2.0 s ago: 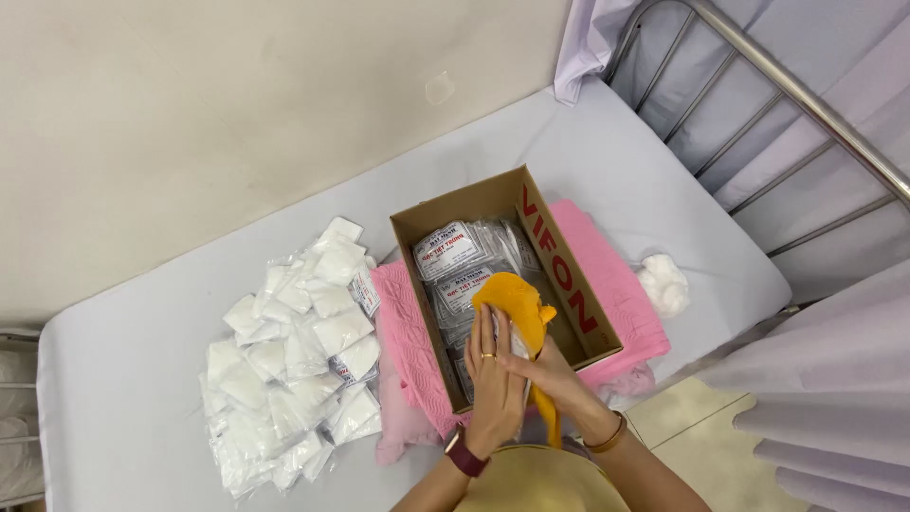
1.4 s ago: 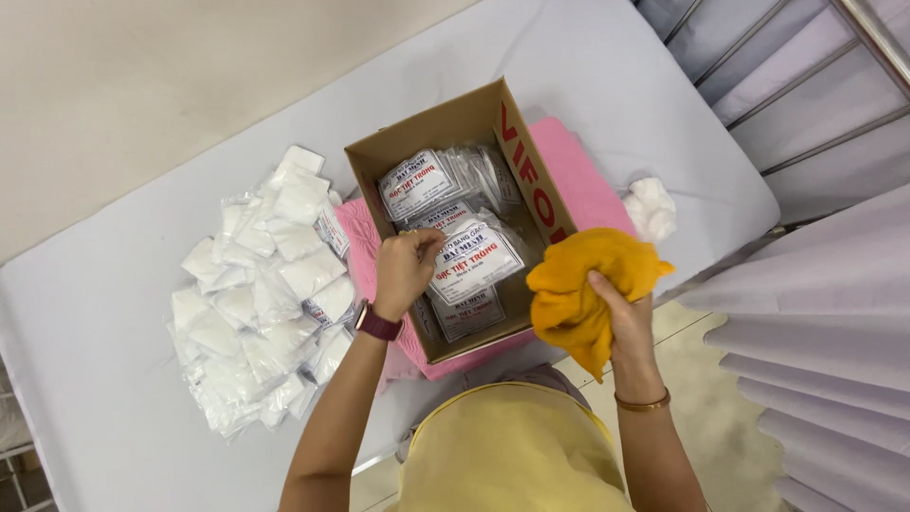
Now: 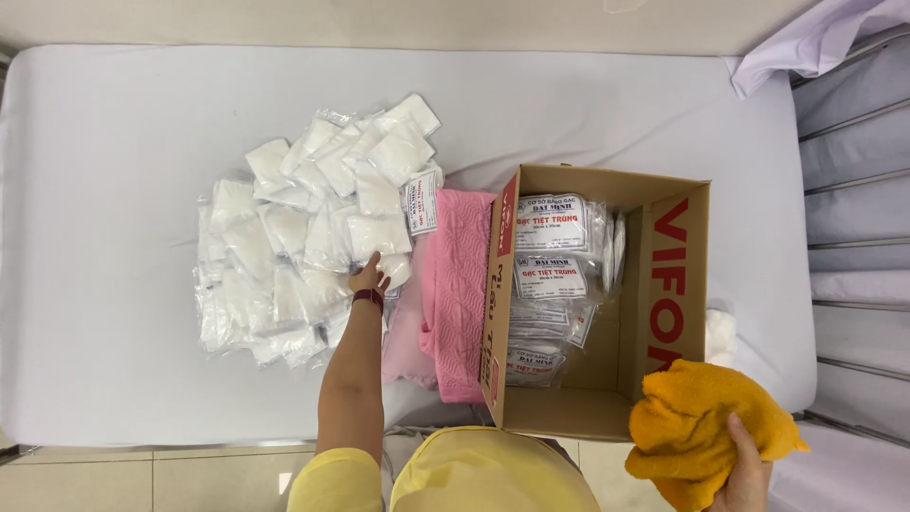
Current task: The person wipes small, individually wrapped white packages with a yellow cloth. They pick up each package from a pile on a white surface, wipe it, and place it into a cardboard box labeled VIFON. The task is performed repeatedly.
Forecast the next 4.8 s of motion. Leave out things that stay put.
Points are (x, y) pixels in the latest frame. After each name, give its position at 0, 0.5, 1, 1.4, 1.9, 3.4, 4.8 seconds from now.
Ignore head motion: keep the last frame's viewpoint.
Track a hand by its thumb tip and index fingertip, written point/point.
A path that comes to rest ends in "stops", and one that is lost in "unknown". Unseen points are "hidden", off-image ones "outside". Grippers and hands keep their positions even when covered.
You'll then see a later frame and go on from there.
yellow cloth: (704, 427) (693, 410) (540, 387) (585, 365) (623, 351) (734, 458) (715, 436)
wrapped white gauze packet: (387, 269) (385, 257) (458, 329) (545, 415) (565, 376) (540, 358) (532, 366)
wrapped white gauze packet: (421, 202) (421, 202) (421, 202) (421, 202) (421, 202) (421, 202) (434, 188)
left hand: (378, 254)/(367, 264) (362, 244)/(357, 245) (522, 377)/(552, 346) (529, 347)/(560, 333) (555, 351)/(575, 349) (548, 359)/(547, 341) (443, 195)/(444, 182)
right hand: (735, 419)/(738, 394) (714, 402)/(729, 379) (549, 459)/(560, 386) (572, 402)/(572, 368) (644, 340)/(617, 318) (726, 450)/(737, 438) (723, 443)/(743, 421)

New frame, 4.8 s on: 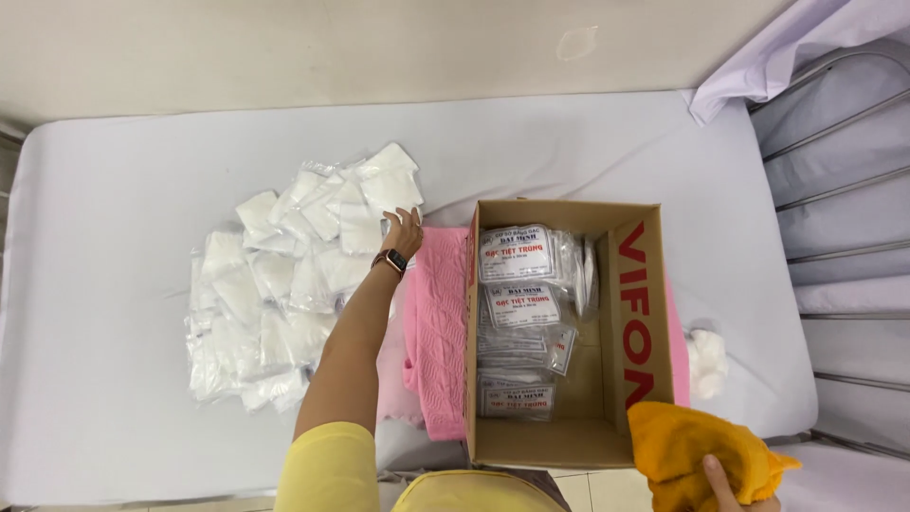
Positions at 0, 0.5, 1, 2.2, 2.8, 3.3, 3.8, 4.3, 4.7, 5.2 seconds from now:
yellow cloth: (700, 452) hidden hidden (522, 389) (587, 361) (572, 475) (753, 476) (731, 472) (725, 468) (696, 451)
wrapped white gauze packet: (404, 225) (393, 212) (391, 250) (617, 415) (610, 441) (613, 435) (539, 386) (517, 373) (514, 384) (514, 384)
wrapped white gauze packet: hidden hidden hidden (450, 356) (450, 356) (450, 356) (450, 356) (450, 356) (450, 356) (418, 310)
left hand: (413, 231)/(413, 218) (415, 223)/(417, 214) (376, 258)/(375, 233) outside/(694, 497) (598, 459)/(603, 413) (624, 446)/(602, 362) (530, 360)/(536, 350) (513, 369)/(511, 364) (474, 276)/(471, 259) (409, 336)/(409, 307)

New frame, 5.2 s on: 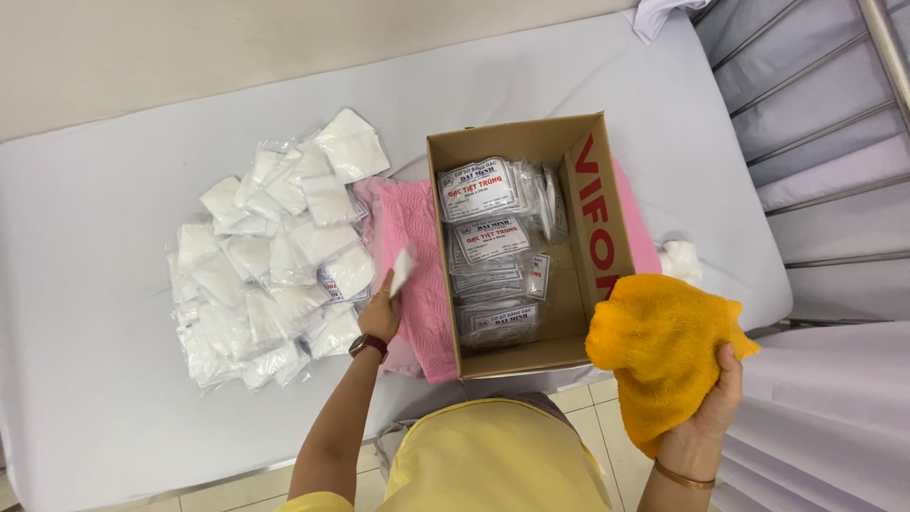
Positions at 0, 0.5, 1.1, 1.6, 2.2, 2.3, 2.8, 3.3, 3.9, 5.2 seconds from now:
yellow cloth: (665, 348) (549, 311) (582, 322) (536, 396) (626, 341) (656, 344) (674, 360) (671, 355) (653, 343) (536, 324)
wrapped white gauze packet: (401, 270) (470, 274) (532, 324) (560, 299) (551, 322) (532, 291) (510, 317) (522, 323) (505, 336) hidden
wrapped white gauze packet: hidden hidden hidden hidden hidden hidden hidden hidden (295, 308) (525, 275)
left hand: (397, 299)/(393, 271) (442, 307)/(450, 275) (515, 324)/(489, 280) (552, 330)/(538, 278) (531, 311)/(534, 295) (512, 294)/(514, 285) (507, 327)/(504, 322) (519, 340)/(521, 331) (300, 302)/(283, 306) (489, 316)/(518, 271)
right hand: (728, 344)/(706, 308) (530, 367)/(542, 328) (615, 287)/(569, 265) (557, 344)/(551, 305) (612, 339)/(630, 312) (655, 338)/(677, 316) (686, 348)/(712, 330) (693, 342)/(715, 324) (681, 324)/(686, 303) (511, 372)/(535, 322)

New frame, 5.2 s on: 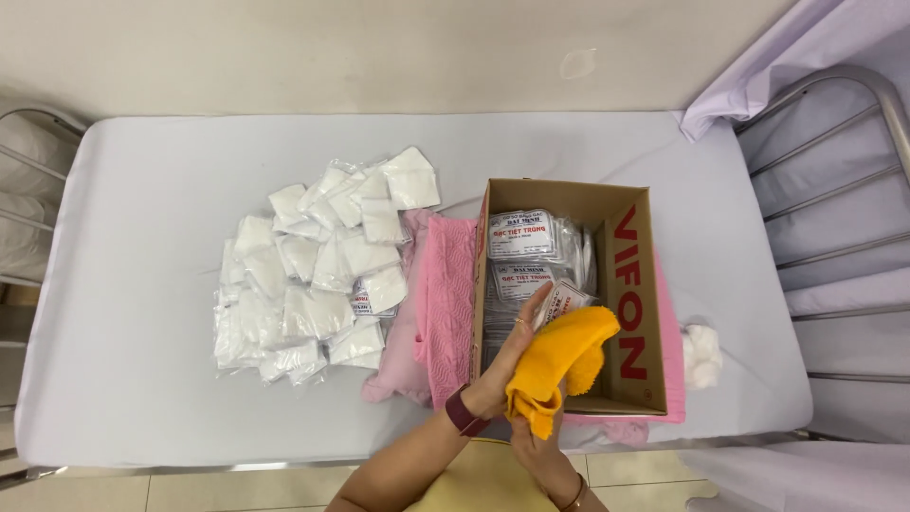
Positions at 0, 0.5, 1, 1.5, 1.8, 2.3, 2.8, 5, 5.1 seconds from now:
yellow cloth: (562, 358) (611, 346) (534, 345) (607, 409) (669, 431) (673, 432) (672, 436) (663, 413) (666, 409)
wrapped white gauze packet: (563, 304) (567, 365) (594, 359) (566, 291) (545, 353) (524, 359) (523, 357) (520, 336) (520, 336)
large wrapped white gauze packet: (409, 178) (409, 178) (409, 178) (409, 178) (409, 178) (409, 178) (409, 178) (361, 215) (355, 242)
left hand: (527, 335)/(555, 301) (562, 374)/(563, 344) (609, 381)/(587, 311) (561, 307)/(578, 259) (551, 369)/(552, 366) (545, 348)/(549, 345) (525, 379)/(532, 374) (362, 250)/(345, 239) (348, 271)/(331, 271)
right hand: (532, 399)/(560, 357) (630, 341)/(594, 320) (630, 376)/(584, 341) (638, 396)/(638, 377) (706, 421)/(708, 401) (711, 428)/(712, 413) (712, 433)/(715, 418) (712, 411)/(710, 402) (703, 406)/(702, 396)

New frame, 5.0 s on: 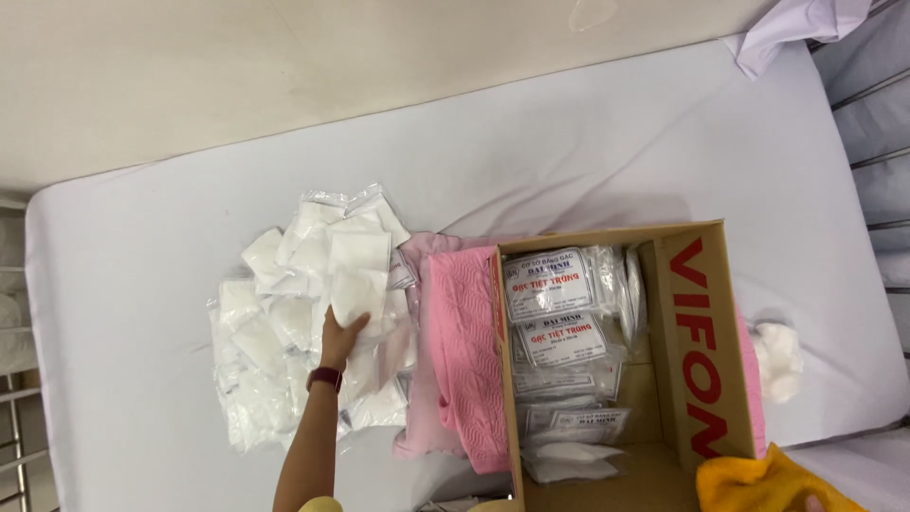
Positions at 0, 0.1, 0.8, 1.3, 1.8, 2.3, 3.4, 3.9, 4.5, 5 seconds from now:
yellow cloth: (768, 486) (774, 486) outside (675, 507) (641, 484) outside outside (638, 448) (584, 493) (627, 479)
large wrapped white gauze packet: (357, 296) (357, 319) (378, 330) stops
wrapped white gauze packet: hidden hidden (429, 349) (620, 503) (548, 476) hidden hidden (572, 469) (542, 466) outside
left hand: (368, 316)/(346, 299) (358, 337)/(338, 335) (449, 364)/(413, 342) outside (526, 471)/(545, 440) (547, 481)/(580, 449) (506, 416)/(537, 388) (556, 482)/(547, 423) (557, 488)/(513, 422) outside/(613, 501)
right hand: (842, 494)/(834, 474) (830, 491)/(823, 470) outside outside/(665, 479) (591, 503)/(605, 455) outside outside (663, 430)/(603, 391) outside/(567, 460) outside/(645, 474)

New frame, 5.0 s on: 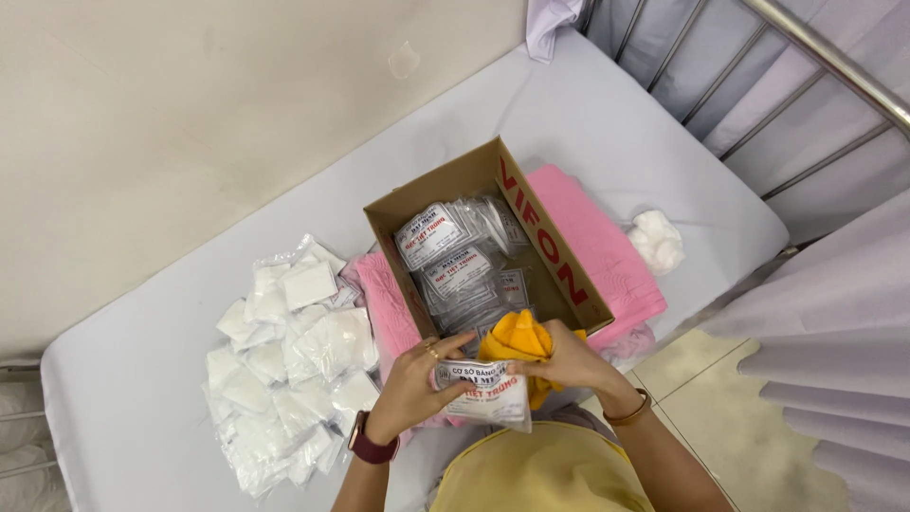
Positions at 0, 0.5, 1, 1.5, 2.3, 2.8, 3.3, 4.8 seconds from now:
yellow cloth: (520, 346) (640, 327) (651, 335) (651, 332) (622, 318) (609, 310) (581, 318) (488, 306)
wrapped white gauze packet: (485, 393) (498, 316) (519, 332) (522, 343) (522, 343) (522, 343) (522, 343) hidden
wrapped white gauze packet: (355, 398) (355, 398) (355, 398) (355, 398) (355, 398) (343, 390) (372, 359) (521, 368)
left hand: (471, 383)/(467, 327) (479, 312)/(482, 303) (509, 326)/(510, 324) (515, 326)/(511, 303) (365, 343)/(367, 316) (362, 379)/(351, 356) (357, 373)/(343, 346) (534, 396)/(498, 344)
right hand: (514, 372)/(537, 340) (644, 321)/(654, 300) (663, 325)/(680, 300) (663, 322)/(675, 297) (631, 308)/(643, 283) (616, 303)/(624, 288) (590, 314)/(600, 289) (552, 335)/(510, 325)

